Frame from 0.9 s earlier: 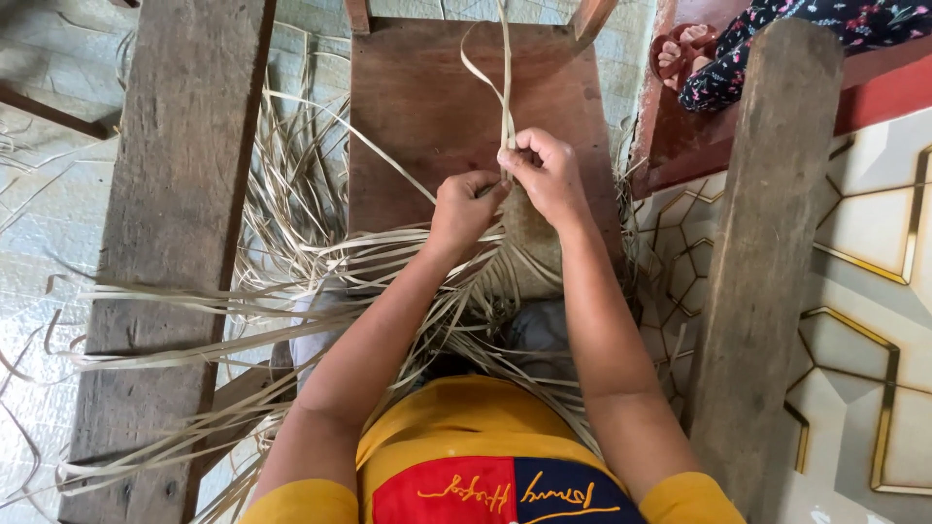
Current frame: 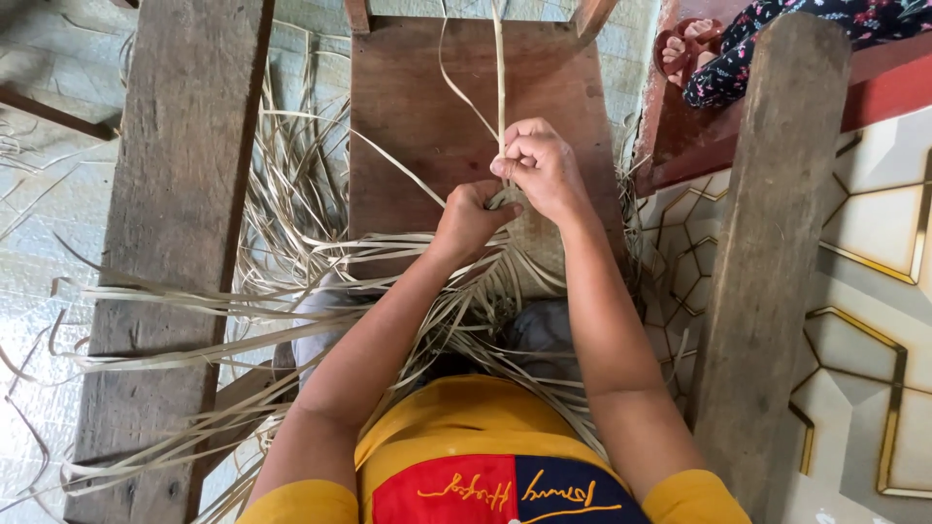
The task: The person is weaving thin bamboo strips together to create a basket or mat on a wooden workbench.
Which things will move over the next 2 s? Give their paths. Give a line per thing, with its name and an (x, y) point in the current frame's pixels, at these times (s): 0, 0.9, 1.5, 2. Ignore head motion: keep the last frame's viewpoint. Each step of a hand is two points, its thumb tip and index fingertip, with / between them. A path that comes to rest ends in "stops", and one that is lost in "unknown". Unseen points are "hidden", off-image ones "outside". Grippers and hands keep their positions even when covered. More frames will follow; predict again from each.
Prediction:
partly woven basket with loose bamboo strips: (530, 236) (534, 236) (540, 239) (549, 240)
left hand: (513, 209)/(508, 204) (521, 226)/(513, 193) (513, 192)/(510, 191) (525, 196)/(527, 188)
right hand: (491, 165)/(510, 166) (501, 166)/(515, 164) (513, 169)/(520, 158) (528, 180)/(534, 173)

